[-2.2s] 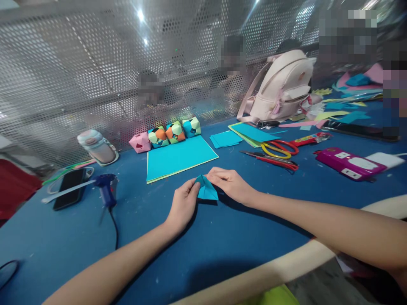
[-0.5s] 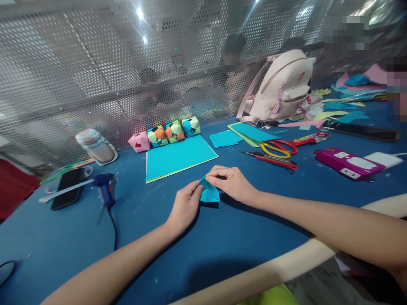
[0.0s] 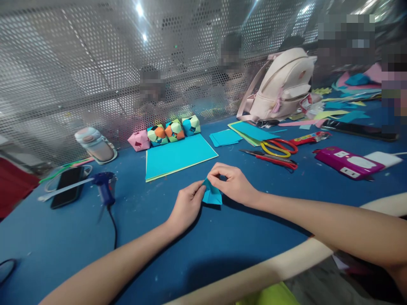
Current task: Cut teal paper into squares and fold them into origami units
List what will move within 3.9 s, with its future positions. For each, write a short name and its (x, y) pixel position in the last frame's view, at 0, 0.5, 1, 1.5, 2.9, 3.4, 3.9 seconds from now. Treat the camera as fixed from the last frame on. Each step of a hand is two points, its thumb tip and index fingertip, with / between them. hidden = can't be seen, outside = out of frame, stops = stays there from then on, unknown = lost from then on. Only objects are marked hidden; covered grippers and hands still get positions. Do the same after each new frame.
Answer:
folded teal origami unit: (211, 194) (208, 190) (207, 190) (211, 194) (207, 192) (202, 190) (200, 188)
left hand: (206, 186)/(213, 185) (202, 183)/(209, 181) (201, 183)/(208, 180) (204, 187)/(212, 181) (206, 189)/(208, 185) (201, 189)/(200, 186) (200, 187)/(200, 186)
right hand: (209, 176)/(211, 185) (206, 179)/(210, 183) (208, 183)/(210, 185) (212, 183)/(218, 188) (206, 187)/(208, 191) (207, 179)/(206, 185) (207, 182)/(209, 193)

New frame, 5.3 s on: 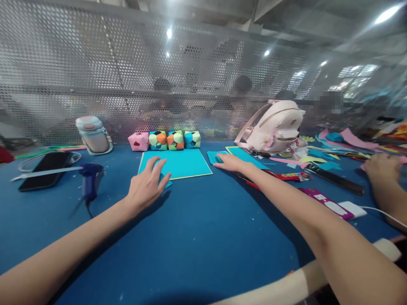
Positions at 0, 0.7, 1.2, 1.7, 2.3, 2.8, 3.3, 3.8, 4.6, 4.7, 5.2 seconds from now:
pale green paper square: hidden (226, 153) (220, 159) (219, 163) (217, 172) (221, 200) (212, 201) (217, 222) (209, 233) stops
stack of teal paper squares: (217, 157) (221, 153) (224, 150) (223, 154) (224, 157) (224, 161) stops
left hand: (169, 173)/(165, 160) (205, 171)/(207, 175) (222, 149)/(221, 152) unknown

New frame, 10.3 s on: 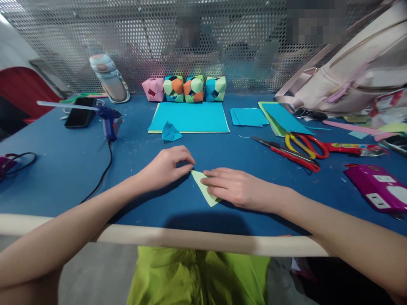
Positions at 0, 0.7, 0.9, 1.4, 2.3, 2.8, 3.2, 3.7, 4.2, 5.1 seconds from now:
pale green paper square: (207, 187) (208, 187) (208, 187) (208, 187) (209, 188) (209, 189) (209, 187) (210, 187) (216, 188) (217, 189)
left hand: (192, 165)/(194, 169) (192, 166)/(194, 172) (193, 167)/(195, 173) (194, 167)/(195, 171) (207, 196)/(204, 187) (208, 196)/(204, 188) (213, 198)/(204, 187) (218, 200)/(204, 188) (217, 202)/(208, 184) (216, 203)/(219, 189)
right hand: (215, 192)/(211, 195) (215, 192)/(211, 194) (215, 191)/(211, 194) (215, 192)/(211, 194) (215, 192)/(213, 193) (217, 192)/(213, 193) (217, 194)/(216, 194) (217, 196)/(218, 196) (224, 180)/(218, 177) (238, 194)/(223, 185)

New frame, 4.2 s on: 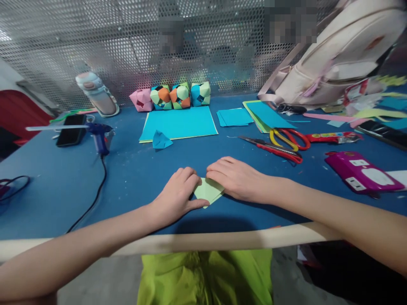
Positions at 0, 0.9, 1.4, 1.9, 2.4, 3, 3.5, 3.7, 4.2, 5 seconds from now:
pale green paper square: (208, 191) (210, 191) (205, 192) (208, 190) (207, 190) (205, 189) (199, 169) (194, 160) (199, 170) (197, 179)
left hand: (210, 204)/(201, 188) (209, 205)/(211, 191) (210, 204)/(213, 190) (207, 206)/(198, 192) (206, 203)/(189, 189) (187, 181)/(184, 174) (186, 169)/(187, 174) (178, 160)/(179, 165) (188, 163)/(184, 164) (177, 170)/(180, 174)
right hand: (215, 182)/(209, 179) (228, 194)/(215, 186) (218, 206)/(207, 191) (226, 206)/(221, 190) (218, 203)/(216, 184) (229, 203)/(223, 183) (204, 165)/(200, 158) (203, 161)/(208, 139) (205, 166)/(205, 164) (211, 170)/(208, 173)

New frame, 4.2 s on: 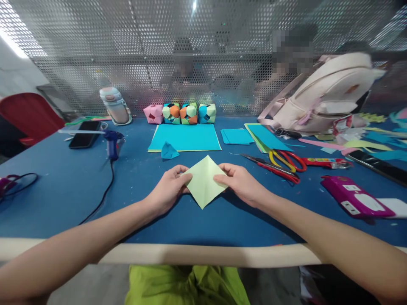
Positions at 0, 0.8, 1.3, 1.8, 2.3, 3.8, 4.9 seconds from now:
pale green paper square: (205, 181) (202, 190) (199, 194) (197, 194) (199, 194) (203, 196) (203, 196)
left hand: (196, 173)/(191, 174) (183, 180)/(185, 184) (181, 181)/(181, 185) (180, 181)/(181, 184) (179, 181)/(181, 185) (200, 204)/(200, 209) (201, 206)/(200, 212)
right hand: (212, 178)/(211, 176) (215, 183)/(213, 185) (217, 189)/(204, 194) (212, 195)/(197, 194) (211, 193)/(199, 194) stops

